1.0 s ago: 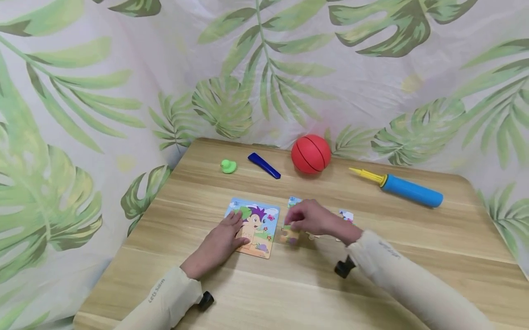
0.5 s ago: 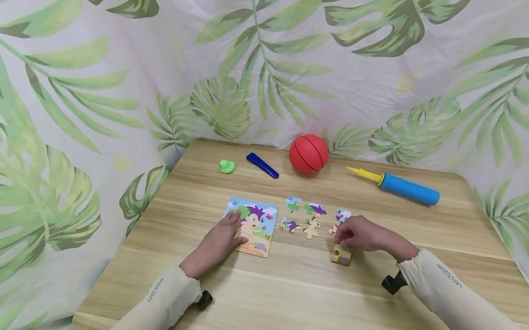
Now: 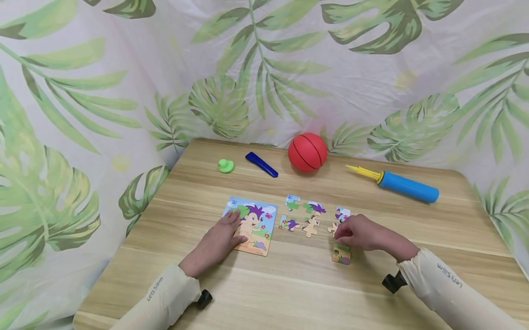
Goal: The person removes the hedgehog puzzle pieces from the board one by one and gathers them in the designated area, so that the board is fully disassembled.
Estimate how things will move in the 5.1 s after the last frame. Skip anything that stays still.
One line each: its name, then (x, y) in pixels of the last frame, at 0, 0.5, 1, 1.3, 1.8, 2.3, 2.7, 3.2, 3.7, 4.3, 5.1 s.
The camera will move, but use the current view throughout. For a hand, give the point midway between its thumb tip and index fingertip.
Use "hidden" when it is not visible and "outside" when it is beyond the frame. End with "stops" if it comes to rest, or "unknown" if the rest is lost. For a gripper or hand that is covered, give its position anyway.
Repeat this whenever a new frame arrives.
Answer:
puzzle piece with beige hedgehog belly: (245, 243) (245, 243) (245, 243) (245, 243) (245, 243) (238, 237) (238, 237) (246, 231) (304, 234) (310, 246) (308, 247)
left hand: (234, 227) (234, 226) (230, 217) (217, 215) (219, 219) stops
right hand: (325, 241) (317, 233) (280, 216) (254, 217) (232, 232) (229, 234) (229, 232) (237, 224) (288, 230) (295, 239) (289, 227)

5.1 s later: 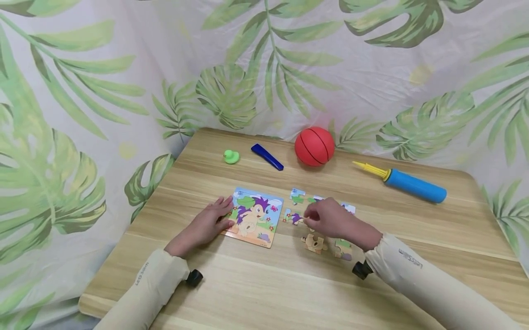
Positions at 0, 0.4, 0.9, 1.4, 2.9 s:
corner puzzle piece with red mushrooms: (232, 228) (232, 228) (232, 228) (228, 227) (289, 237)
right hand: (293, 222) (253, 214) (229, 224) (229, 226) (280, 229)

